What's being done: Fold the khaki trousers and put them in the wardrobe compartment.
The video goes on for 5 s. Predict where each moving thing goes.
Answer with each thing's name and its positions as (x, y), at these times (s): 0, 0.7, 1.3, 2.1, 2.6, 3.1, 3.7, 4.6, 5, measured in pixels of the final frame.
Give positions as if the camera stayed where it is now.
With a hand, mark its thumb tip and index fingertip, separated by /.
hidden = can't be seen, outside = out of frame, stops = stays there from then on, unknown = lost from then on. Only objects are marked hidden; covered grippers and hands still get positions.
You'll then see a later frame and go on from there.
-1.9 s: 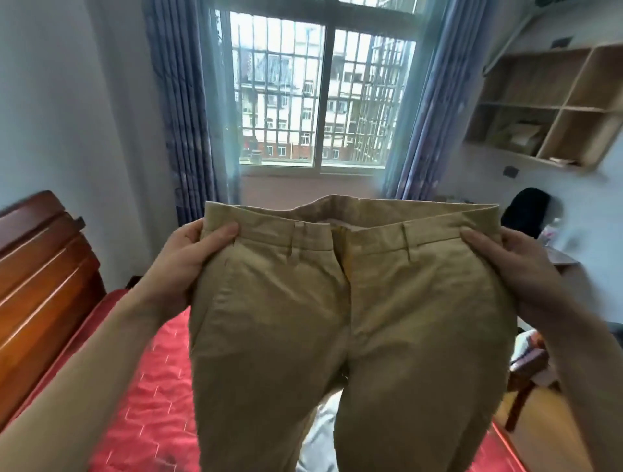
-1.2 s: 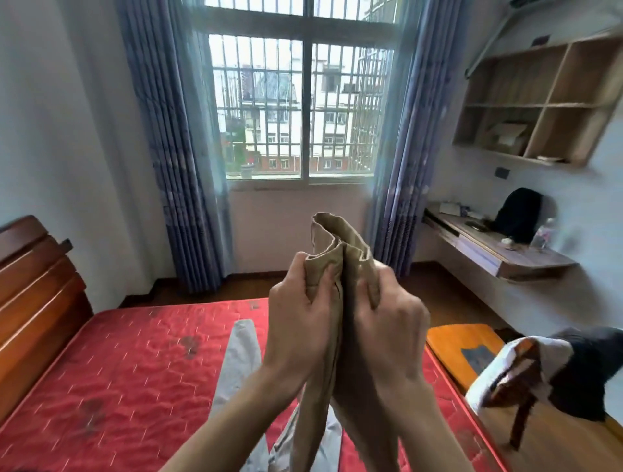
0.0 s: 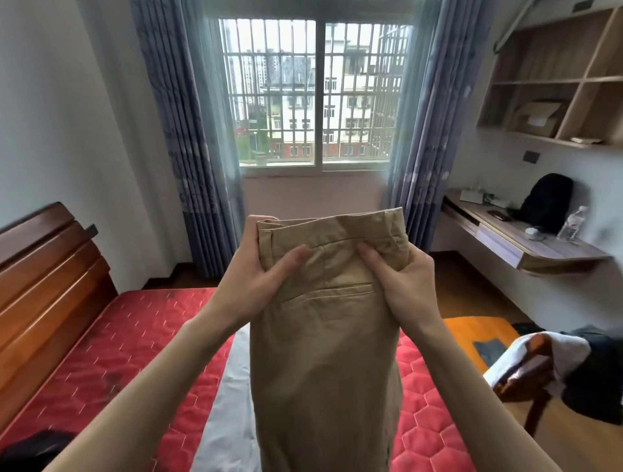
khaki trousers: (326, 346) (383, 340) (404, 228) (402, 381) (396, 459) (396, 462) (395, 471) (397, 471) (397, 437)
left hand: (299, 244)/(287, 238) (352, 262)/(347, 267) (389, 150)/(387, 151) (359, 470)/(368, 448) outside outside outside outside outside
right hand: (362, 243)/(364, 240) (423, 267)/(422, 263) (458, 136)/(451, 139) outside/(434, 467) outside outside outside outside outside

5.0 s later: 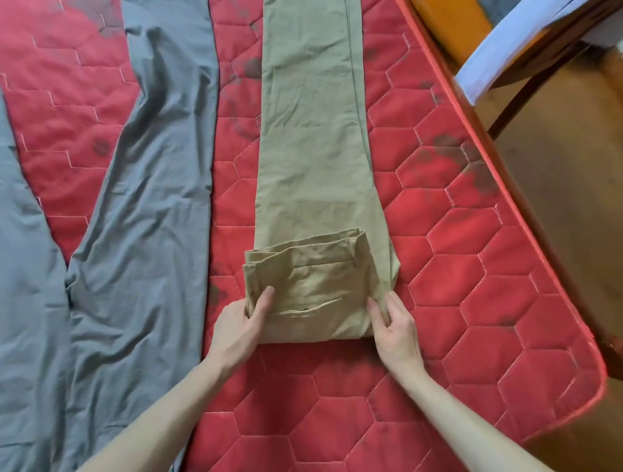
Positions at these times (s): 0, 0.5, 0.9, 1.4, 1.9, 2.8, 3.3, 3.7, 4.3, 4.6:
khaki trousers: (316, 204) (318, 192) (317, 189) (313, 193) (317, 197) (313, 245) (308, 228) (307, 223) stops
left hand: (270, 290)/(256, 322) (269, 269)/(267, 275) (318, 288)/(312, 249) (299, 280)/(301, 242) (260, 286)/(285, 241) (252, 318)/(258, 329) (249, 293)/(243, 297) (294, 289)/(287, 249) (303, 280)/(300, 237) (238, 275)/(262, 235)
right hand: (369, 300)/(372, 313) (383, 288)/(380, 303) (333, 271)/(344, 239) (339, 277)/(354, 242) (384, 286)/(364, 241) (368, 328)/(374, 318) (374, 249)/(377, 265) (330, 270)/(337, 233) (322, 262)/(342, 227) (367, 269)/(350, 235)

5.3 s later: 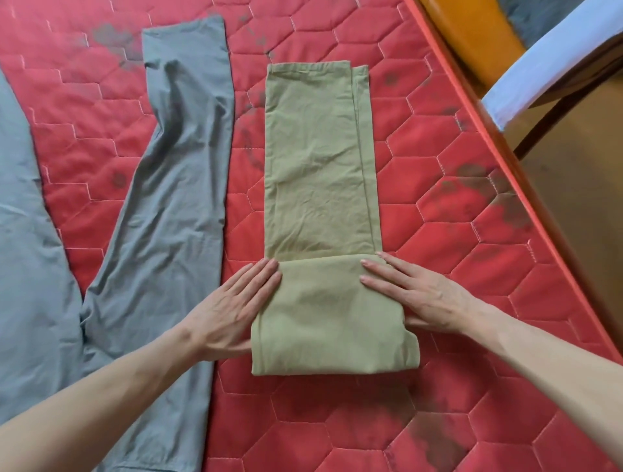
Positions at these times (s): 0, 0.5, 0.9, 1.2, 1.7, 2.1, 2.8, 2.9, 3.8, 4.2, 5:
khaki trousers: (326, 258) (340, 293) (332, 251) (328, 234) (328, 229) (328, 232) (326, 296) (330, 324) (327, 294) (331, 297) (321, 449)
left hand: (275, 337)/(276, 271) (286, 351)/(293, 313) (262, 284)/(280, 286) (296, 272)/(284, 270) (316, 280)/(305, 238) (296, 322)/(303, 260) (279, 385)/(298, 343) (276, 414)/(297, 371) (274, 290)/(258, 267) (292, 281)/(264, 264) (175, 457)/(224, 385)
right hand: (391, 313)/(364, 270) (417, 337)/(399, 308) (407, 280)/(400, 259) (375, 247)/(398, 251) (355, 249)/(369, 212) (346, 298)/(356, 240) (397, 373)/(382, 335) (404, 401)/(387, 358) (373, 263)/(391, 271) (356, 271)/(374, 267) (438, 349)/(398, 335)

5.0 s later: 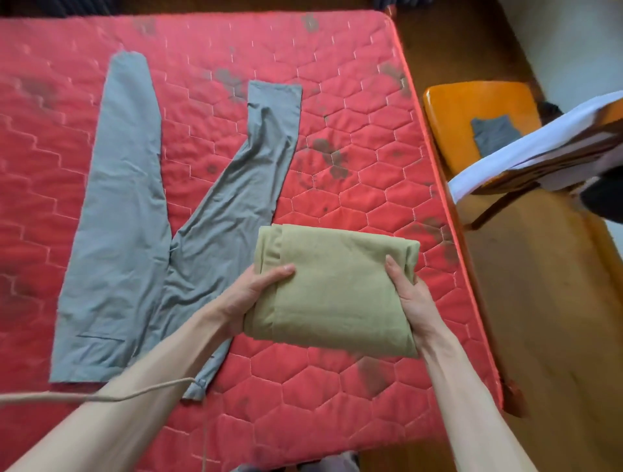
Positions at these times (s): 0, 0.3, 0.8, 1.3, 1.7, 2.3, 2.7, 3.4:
khaki trousers: (336, 290) (345, 305) outside hidden hidden hidden hidden hidden
left hand: (295, 271)/(299, 268) (259, 291)/(266, 274) unknown
right hand: (383, 259)/(370, 264) (454, 270)/(412, 248) unknown

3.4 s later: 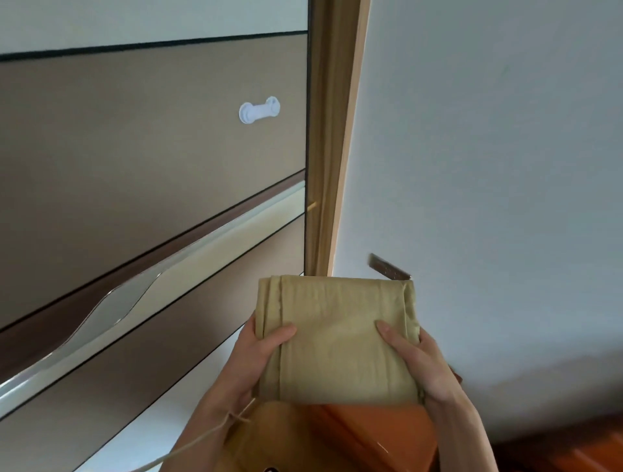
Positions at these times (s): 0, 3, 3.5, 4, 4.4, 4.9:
khaki trousers: (338, 341) (317, 218) (302, 252) (275, 264) (269, 255) (256, 234)
brown and white sliding wardrobe door: (151, 224) hidden hidden outside outside outside
right hand: (376, 326)/(375, 325) (334, 218)/(345, 219) (315, 255)/(332, 253) (288, 264)/(311, 258) (284, 255)/(301, 251) (274, 230)/(287, 226)

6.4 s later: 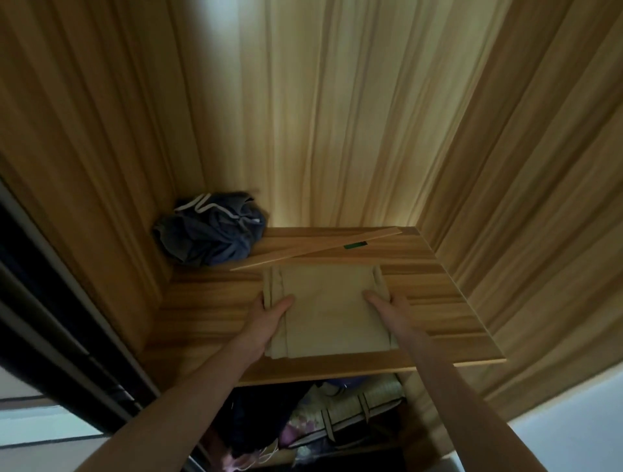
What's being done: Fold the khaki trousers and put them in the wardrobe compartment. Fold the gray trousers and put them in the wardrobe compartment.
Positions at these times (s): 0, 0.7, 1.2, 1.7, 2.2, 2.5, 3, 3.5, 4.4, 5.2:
khaki trousers: (329, 309) (350, 319) (349, 319) (347, 317) (338, 317) (338, 317) (338, 317) hidden hidden hidden
left hand: (297, 291)/(280, 287) (317, 311)/(298, 299) (314, 315)/(303, 296) (318, 326)/(314, 304) (283, 338)/(291, 298) (288, 425)/(310, 365) unknown
right hand: (363, 288)/(372, 292) (385, 300)/(398, 300) (384, 319)/(396, 306) (373, 332)/(384, 312) (346, 361)/(383, 330) outside/(430, 455) unknown

